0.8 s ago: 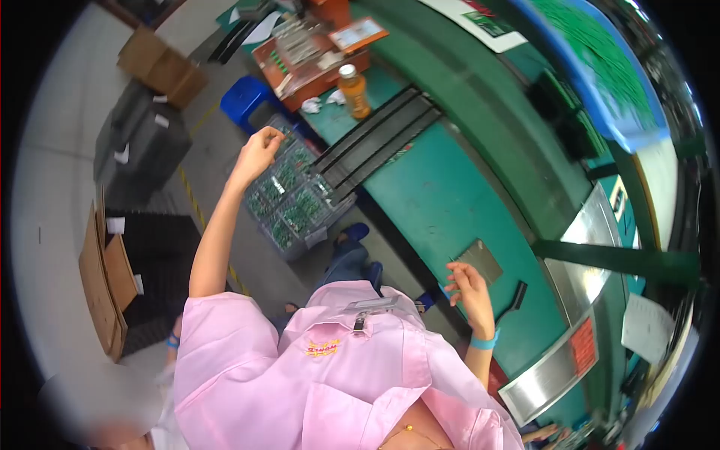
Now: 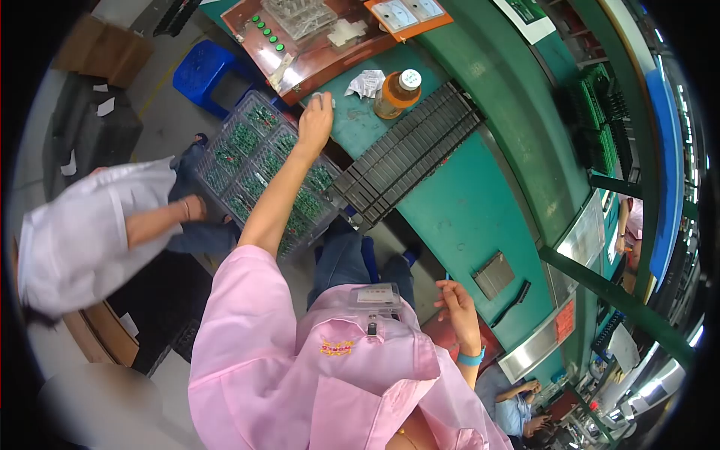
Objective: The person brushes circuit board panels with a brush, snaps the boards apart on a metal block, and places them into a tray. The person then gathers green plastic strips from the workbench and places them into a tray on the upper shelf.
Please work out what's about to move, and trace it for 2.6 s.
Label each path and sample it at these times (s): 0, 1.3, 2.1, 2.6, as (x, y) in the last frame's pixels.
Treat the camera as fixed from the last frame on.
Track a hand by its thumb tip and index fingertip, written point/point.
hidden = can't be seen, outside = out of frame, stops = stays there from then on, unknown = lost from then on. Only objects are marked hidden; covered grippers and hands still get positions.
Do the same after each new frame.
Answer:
left hand: (331, 109)/(329, 92) (492, 320)/(496, 310) (506, 303)/(506, 315) (506, 322)/(496, 332)
right hand: (447, 289)/(438, 284) (504, 234)/(497, 224) (500, 307)/(503, 290) (506, 305)/(508, 277)

